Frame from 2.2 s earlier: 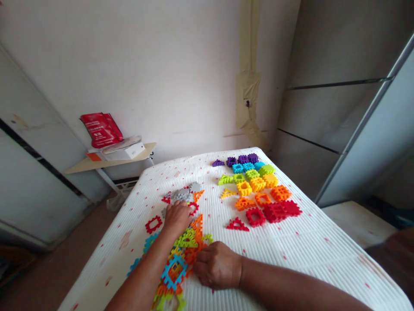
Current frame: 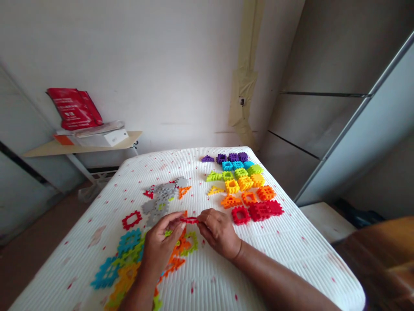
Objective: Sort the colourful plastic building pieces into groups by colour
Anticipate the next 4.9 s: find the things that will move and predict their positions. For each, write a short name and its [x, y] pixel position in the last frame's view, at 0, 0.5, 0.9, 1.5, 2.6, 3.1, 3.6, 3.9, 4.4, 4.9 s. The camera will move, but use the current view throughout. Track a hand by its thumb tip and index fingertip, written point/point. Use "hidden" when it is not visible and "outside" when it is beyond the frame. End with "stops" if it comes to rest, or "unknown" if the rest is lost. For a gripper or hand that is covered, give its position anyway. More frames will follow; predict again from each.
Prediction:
red square frame piece: [190, 220] [191, 220] [189, 220] [230, 211] [238, 217] [240, 213] stops
blue square window piece: [129, 240] [129, 240] [129, 240] [129, 240] [129, 240] [129, 240] [134, 228] [134, 220] stops
blue square frame piece: [151, 275] [151, 275] [151, 275] [151, 275] [151, 275] [151, 275] [159, 250] [162, 241] stops
blue square window piece: [107, 273] [107, 273] [107, 273] [107, 273] [107, 273] [107, 273] [114, 254] [121, 241] [117, 248] [112, 256]
heap of mixed-colour building pieces: [146, 255] [146, 255] [146, 255] [146, 255] [146, 255] [150, 262] [157, 241] [160, 230] stops
left hand: [182, 224]/[182, 216] [182, 223]/[184, 224] [179, 225]/[180, 229] [177, 223]/[179, 227] [154, 221]/[158, 221] outside/[141, 262] [148, 277]/[147, 246] [146, 255]/[148, 233] [128, 259]/[139, 247] [114, 252]/[120, 241]
right hand: [201, 223]/[197, 222] [201, 230]/[194, 228] [191, 237]/[188, 217] [223, 222]/[218, 209] [228, 223]/[224, 219] outside/[191, 297] [183, 268]/[175, 250] [183, 248]/[181, 248] [180, 260]/[186, 264] [181, 257]/[184, 261]

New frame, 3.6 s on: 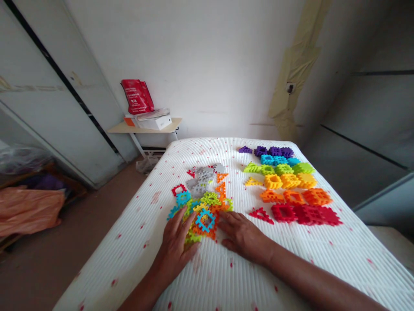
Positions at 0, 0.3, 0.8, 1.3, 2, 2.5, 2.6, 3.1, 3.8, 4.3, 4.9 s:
blue square window piece: [173, 213] [180, 205] [181, 207] [182, 211] stops
left hand: [194, 239]/[194, 214] [194, 222]/[195, 204] [182, 220]/[188, 213] [171, 211]/[174, 204] [165, 189]/[168, 186] [182, 195]/[184, 193] [186, 201]/[187, 198] [186, 201]/[189, 200] [189, 195]/[189, 183] [189, 197]/[191, 187] [190, 197]/[187, 188]
right hand: [223, 243]/[216, 225] [224, 226]/[221, 225] [221, 235]/[225, 240] [222, 233]/[224, 236] stops

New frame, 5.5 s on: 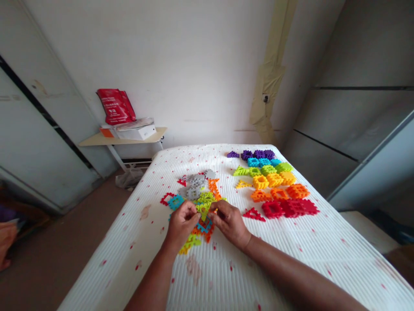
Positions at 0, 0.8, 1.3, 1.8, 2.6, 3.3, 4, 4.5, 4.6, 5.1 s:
lime green building piece: [203, 210] [204, 217] [204, 217] [206, 218] [241, 167] stops
blue square window piece: [176, 202] [176, 202] [176, 202] [176, 202] [176, 202] [176, 202] [174, 201] [192, 201] [193, 201] [196, 200]
left hand: [200, 215]/[194, 216] [202, 216]/[200, 221] [201, 216]/[199, 221] [201, 214]/[201, 218] [184, 204]/[185, 205] [169, 205]/[171, 201] [176, 204]/[168, 197] [192, 210]/[187, 193] [193, 211]/[188, 193] [192, 205]/[189, 193]
right hand: [211, 214]/[210, 213] [211, 222]/[210, 222] [212, 220]/[208, 213] [217, 216]/[211, 209] [246, 168]/[241, 164] [229, 191]/[223, 188] [218, 227]/[217, 231] [219, 228]/[214, 228] [219, 228]/[212, 228] [220, 218]/[215, 217]

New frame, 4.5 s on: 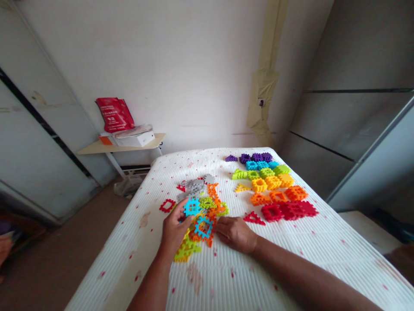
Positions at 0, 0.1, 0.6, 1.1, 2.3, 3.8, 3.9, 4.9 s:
blue square window piece: [191, 207] [192, 207] [195, 206] [196, 208] hidden [272, 163] stops
blue square frame piece: [204, 227] [204, 227] [204, 227] [204, 227] [204, 227] [199, 216] [198, 217] [206, 220]
left hand: [191, 216]/[187, 199] [193, 217]/[187, 199] [192, 211]/[188, 199] [194, 211]/[182, 196] [183, 207]/[176, 201] [194, 210]/[191, 207] [194, 210]/[191, 206] [198, 216]/[200, 220]
right hand: [219, 233]/[214, 234] [219, 233]/[212, 234] [219, 223]/[215, 222] [197, 220]/[196, 202] unknown

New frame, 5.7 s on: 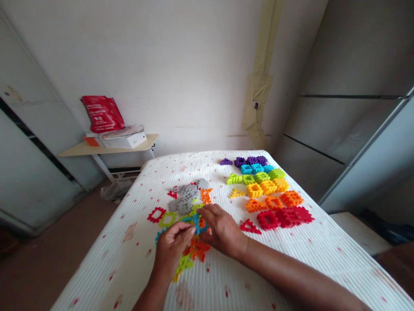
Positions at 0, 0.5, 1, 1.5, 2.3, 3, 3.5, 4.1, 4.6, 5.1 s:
blue square frame piece: [196, 224] [246, 166] [244, 167] [246, 167] [246, 167] [246, 167] [246, 167] [246, 167] hidden hidden
blue square frame piece: [187, 223] [187, 223] [187, 223] [186, 223] [187, 227] [187, 231] [191, 231] [218, 191] [246, 166] [244, 166]
lime green square frame piece: [168, 219] [168, 219] [168, 219] [168, 219] [168, 219] [170, 216] [182, 218] [171, 216] stops
left hand: [194, 229]/[191, 231] [177, 220]/[176, 222] [174, 222]/[174, 220] [183, 229]/[183, 216] [184, 232]/[182, 223] [183, 225]/[181, 223] [186, 223]/[181, 214] [176, 220]/[170, 211] [165, 218]/[162, 214] [161, 234]/[160, 229]
right hand: [204, 229]/[197, 210] [251, 170]/[246, 162] [248, 170]/[243, 164] [223, 227]/[221, 224] [214, 245]/[217, 248] [215, 244]/[217, 248] [198, 243]/[196, 222] [219, 198]/[214, 185] [248, 168]/[245, 162] [242, 168]/[239, 162]

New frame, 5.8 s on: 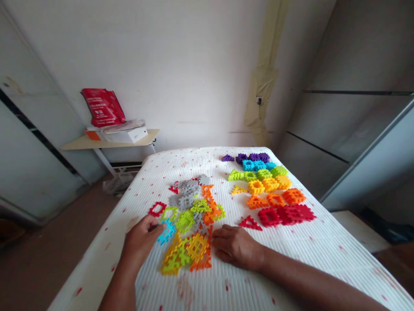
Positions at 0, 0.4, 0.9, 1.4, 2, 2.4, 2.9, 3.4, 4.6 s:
blue square window piece: [166, 232] [172, 225] [172, 219] [181, 221] [189, 230] [193, 233] [257, 159] [259, 162] [269, 166]
left hand: [164, 225]/[157, 231] [169, 219]/[165, 222] [170, 218]/[165, 212] [174, 220]/[173, 216] [183, 226]/[184, 221] [187, 228]/[187, 225] [177, 219]/[172, 210] [174, 216]/[170, 212] [168, 224]/[172, 222]

